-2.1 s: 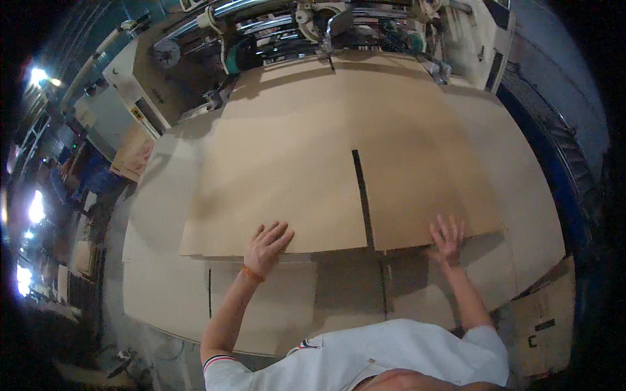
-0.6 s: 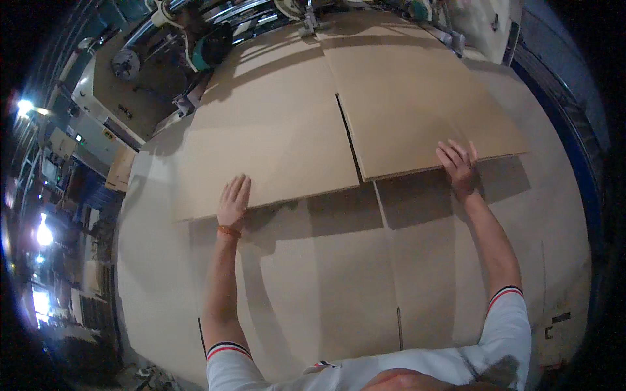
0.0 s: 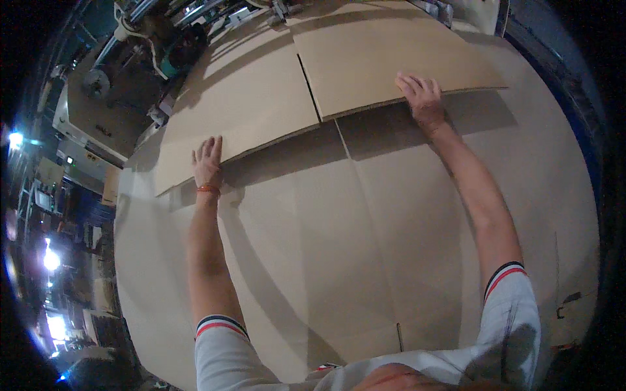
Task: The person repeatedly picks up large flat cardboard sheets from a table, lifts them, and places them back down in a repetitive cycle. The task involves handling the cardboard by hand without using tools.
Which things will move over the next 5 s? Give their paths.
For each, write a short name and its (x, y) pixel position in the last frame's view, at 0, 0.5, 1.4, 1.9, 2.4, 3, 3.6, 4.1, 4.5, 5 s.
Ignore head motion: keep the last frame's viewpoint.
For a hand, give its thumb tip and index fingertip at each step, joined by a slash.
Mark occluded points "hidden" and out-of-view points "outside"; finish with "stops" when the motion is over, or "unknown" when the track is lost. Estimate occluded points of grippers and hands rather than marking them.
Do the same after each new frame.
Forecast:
large slotted cardboard sheet: (298, 57) (266, 26) (266, 26) (266, 26) (266, 26) hidden hidden hidden hidden hidden
large slotted cardboard sheet: (333, 225) (333, 225) (233, 312) (248, 297) outside (316, 298) (316, 364) (374, 275) (365, 371) (352, 365)
left hand: (215, 156)/(217, 135) (241, 297)/(232, 284) (187, 352)/(184, 364) (154, 365)/(158, 358) outside/(144, 388) outside outside/(197, 383) (162, 358)/(159, 352) (162, 357)/(159, 352) (185, 361)/(171, 355)
right hand: (407, 92)/(399, 78) (385, 168)/(382, 151) (495, 320)/(507, 312) (474, 311)/(485, 307) (421, 326)/(422, 314) (370, 132)/(375, 139) (360, 222)/(344, 218) (547, 308)/(540, 305) (568, 325)/(569, 316) (570, 304)/(577, 297)

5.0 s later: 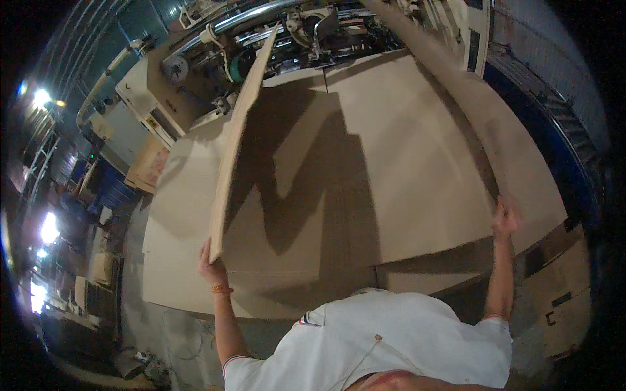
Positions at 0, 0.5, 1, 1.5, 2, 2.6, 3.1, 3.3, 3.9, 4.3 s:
large slotted cardboard sheet: (347, 166) (354, 157) (348, 156) (335, 108) (334, 112) (330, 86) (326, 79) (317, 69) stops
large slotted cardboard sheet: (181, 220) (181, 220) (181, 220) (181, 220) (181, 220) (181, 220) (181, 220) (181, 220) (181, 220) (240, 225)
left hand: (217, 252)/(209, 241) (295, 269)/(299, 258) (292, 262)/(296, 250) (263, 195)/(269, 175) (280, 218)/(284, 203) (270, 145)/(275, 133) (271, 133)/(274, 119) (281, 154)/(283, 144) (216, 297)/(210, 303) (199, 295)/(197, 303)
right hand: (505, 201)/(507, 190) (440, 247)/(433, 226) (436, 236)/(431, 223) (425, 159)/(420, 149) (437, 183)/(435, 174) (415, 111)/(411, 105) (400, 106)/(396, 94) (387, 130)/(381, 118) (448, 253)/(453, 243) (468, 257)/(478, 254)

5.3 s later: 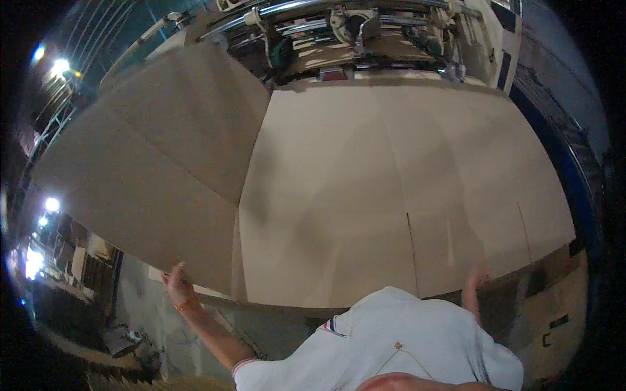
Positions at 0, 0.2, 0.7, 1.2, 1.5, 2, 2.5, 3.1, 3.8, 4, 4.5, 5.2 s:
large slotted cardboard sheet: (328, 186) (339, 187) (362, 174) (356, 171) (379, 169) (401, 166) (406, 153) (390, 152) (385, 154) (387, 166) (384, 162) (379, 142)
left hand: (178, 267)/(176, 262) (241, 288)/(234, 270) (297, 284)/(302, 268) (275, 272)/(271, 260) (257, 262)/(244, 248) (220, 236)/(216, 228) (233, 226)/(228, 215) (334, 257)/(341, 244) (331, 271)/(339, 255) (330, 303)/(341, 284) (265, 213)/(258, 200) (232, 161)/(227, 172)
right hand: (478, 264)/(479, 265) (460, 222)/(452, 221) (389, 114)/(392, 129) (378, 137)/(364, 144) (518, 246)/(520, 248) (543, 280)/(541, 276) (549, 237)/(551, 227) (478, 250)/(477, 227) (476, 262)/(469, 241) (475, 285)/(470, 261) (495, 210)/(502, 205) (502, 136)/(500, 144)

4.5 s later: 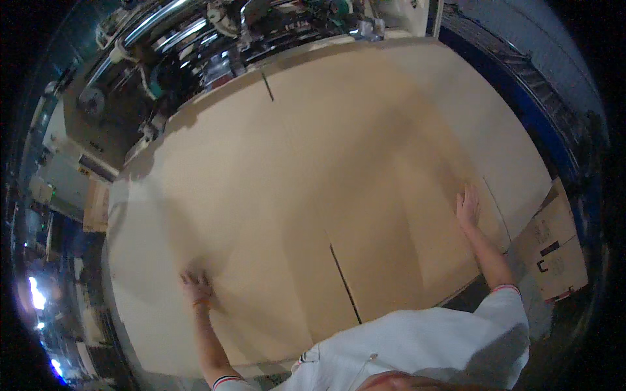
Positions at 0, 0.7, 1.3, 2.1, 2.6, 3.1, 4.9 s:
large slotted cardboard sheet: (308, 186) (296, 157) (295, 153) (278, 101) (307, 262) (235, 266) (272, 169)
left hand: (205, 281)/(193, 270) (153, 231)/(154, 242) (151, 235)/(160, 245) (94, 239)/(83, 237) (54, 288)/(56, 286) (83, 333)/(83, 318) (151, 356)/(151, 345)
right hand: (459, 195)/(466, 186) (450, 96)/(447, 103) (441, 91)/(449, 97) (503, 36)/(504, 50) unknown

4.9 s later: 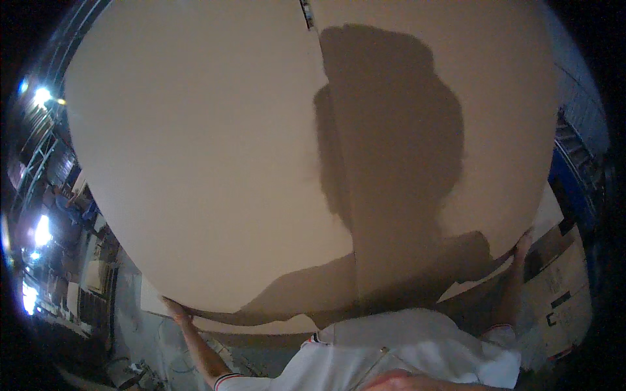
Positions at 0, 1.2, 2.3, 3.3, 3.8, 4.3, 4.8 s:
large slotted cardboard sheet: (337, 156) (356, 220) (361, 217) (356, 181) (353, 148) (351, 132) (352, 131)
left hand: (161, 296)/(164, 290) (321, 329)/(312, 303) (302, 312)/(306, 296) (303, 286)/(309, 275) (290, 239)/(295, 228) (299, 226)/(301, 212) (287, 224)/(287, 210)
right hand: (531, 228)/(524, 230) (416, 247)/(421, 233) (508, 244)/(512, 237) (430, 265)/(425, 258) (445, 194)/(437, 185) (431, 219)/(431, 206) (431, 192)/(427, 185)

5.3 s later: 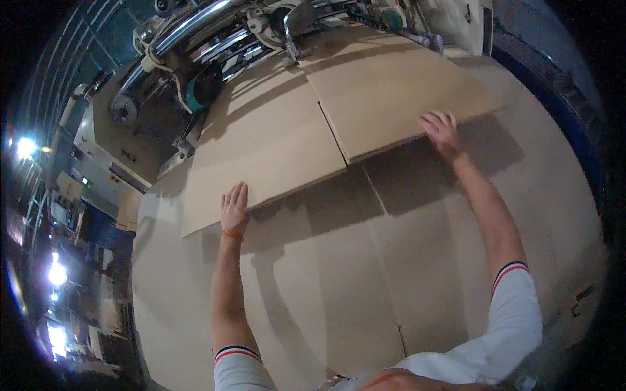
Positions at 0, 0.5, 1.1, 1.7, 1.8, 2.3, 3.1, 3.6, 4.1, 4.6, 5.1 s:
large slotted cardboard sheet: (318, 100) (298, 77) (298, 77) (298, 77) (298, 77) (298, 77) hidden hidden hidden hidden hidden
large slotted cardboard sheet: (333, 249) (333, 249) (337, 242) (300, 307) (289, 304) (257, 350) (310, 385) outside (363, 272) (380, 305) (375, 342)
left hand: (241, 204)/(244, 183) (250, 221)/(240, 203) (212, 376)/(209, 380) (185, 380)/(189, 380) (187, 386)/(193, 381) (146, 383)/(146, 378) outside outside (194, 385)/(184, 375) (190, 378)/(180, 368) (207, 374)/(196, 359)
right hand: (426, 128)/(419, 118) (410, 157)/(407, 137) (447, 327)/(448, 317) (485, 333)/(502, 324) (487, 326)/(502, 318) (486, 322)/(496, 313) (358, 154)/(358, 161) (317, 196)/(303, 202) (549, 297)/(550, 299) unknown

